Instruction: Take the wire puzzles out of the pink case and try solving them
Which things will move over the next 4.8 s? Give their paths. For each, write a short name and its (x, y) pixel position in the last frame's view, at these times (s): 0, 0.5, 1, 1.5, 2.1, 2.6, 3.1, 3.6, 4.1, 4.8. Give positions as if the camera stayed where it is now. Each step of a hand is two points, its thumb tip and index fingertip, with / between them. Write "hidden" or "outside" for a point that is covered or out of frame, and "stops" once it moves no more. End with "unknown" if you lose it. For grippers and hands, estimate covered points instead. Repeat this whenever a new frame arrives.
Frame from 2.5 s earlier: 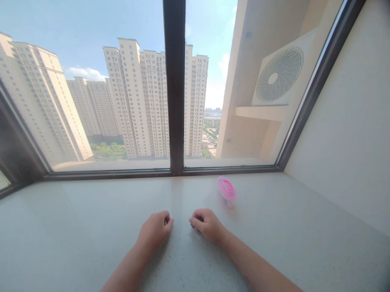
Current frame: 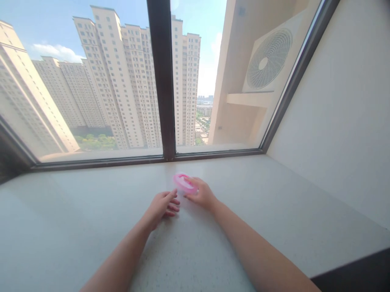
clear plastic case with pink handle: (185, 187) (178, 192) (177, 189) (180, 193) (178, 194) (178, 194) (180, 196) (178, 196) stops
pink oval tray: (185, 183) (178, 187) (176, 185) (180, 190) (178, 191) (178, 183) (183, 177) (180, 180) (176, 185) (181, 191)
left hand: (178, 190)/(178, 197) (177, 190)/(176, 199) (177, 189)/(174, 200) (174, 197)/(169, 202) (175, 199)/(172, 181) (175, 202)/(169, 178) (176, 204)/(166, 174) (174, 201)/(163, 172) (170, 189)/(166, 177) (173, 194)/(167, 176)
right hand: (186, 196)/(184, 178) (182, 200)/(176, 182) (181, 197)/(174, 182) (185, 202)/(178, 186) (185, 200)/(178, 185) (192, 179)/(182, 177) (197, 170)/(186, 177) (193, 176)/(185, 182) (188, 190)/(182, 179) (193, 177)/(192, 180)

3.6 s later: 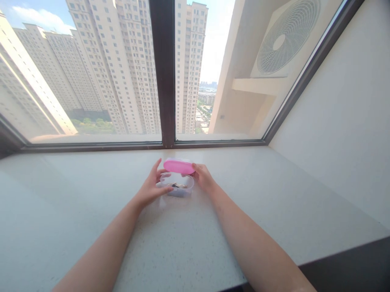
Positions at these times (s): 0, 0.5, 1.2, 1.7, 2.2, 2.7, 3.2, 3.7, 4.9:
clear plastic case with pink handle: (177, 182) (175, 182) (176, 180) (175, 182) (174, 181) (165, 175) (160, 174) (157, 172) (174, 168)
pink oval tray: (179, 167) (174, 173) (179, 179) (181, 177) (179, 177) (196, 158) (180, 175) (168, 180) (146, 196)
bunch of metal wire puzzles: (178, 187) (176, 186) (177, 190) (175, 189) (176, 188) (169, 181) (161, 182) (160, 180) (175, 171)
left hand: (172, 187)/(161, 159) (168, 176)/(165, 164) (171, 181)/(165, 163) (164, 170)/(167, 166) (159, 166)/(165, 170) (147, 163)/(155, 164) (137, 162)/(147, 162) (130, 161)/(142, 163) (156, 182)/(155, 181)
right hand: (192, 164)/(184, 169) (186, 177)/(180, 167) (193, 165)/(191, 168) (189, 177)/(194, 184) (189, 171)/(187, 169) (208, 159)/(206, 166) (191, 177)/(195, 183) (174, 185)/(179, 177) (176, 179)/(181, 161)

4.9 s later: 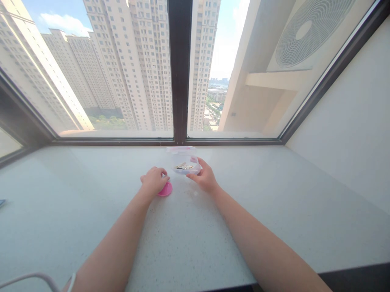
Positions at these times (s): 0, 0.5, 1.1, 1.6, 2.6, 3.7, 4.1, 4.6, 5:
clear plastic case with pink handle: (185, 164) (185, 163) (182, 162) (172, 167) (155, 163) (169, 160) (180, 169) (186, 164) (189, 161)
pink oval tray: (161, 189) (146, 199) stops
bunch of metal wire puzzles: (186, 167) (185, 170) (185, 169) (173, 175) (155, 175) (147, 178) stops
left hand: (168, 176)/(167, 176) (171, 185)/(168, 185) (174, 168)/(168, 163) unknown
right hand: (187, 175)/(192, 158) (187, 176)/(192, 158) (185, 176)/(191, 158) (178, 182)/(182, 160) (175, 199)/(174, 165) (181, 188)/(190, 154) (182, 191)/(194, 152) (187, 177)/(194, 155) (193, 171)/(194, 155)

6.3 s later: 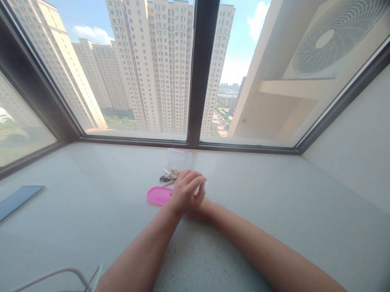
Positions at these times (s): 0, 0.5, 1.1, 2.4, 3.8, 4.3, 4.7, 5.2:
left hand: (201, 186)/(208, 183) (177, 167)/(178, 164) (197, 183)/(197, 185) (194, 179)/(193, 183) (190, 175)/(189, 179) (189, 174)/(187, 177) stops
right hand: (191, 176)/(190, 162) (191, 187)/(186, 185) (203, 176)/(202, 180) stops

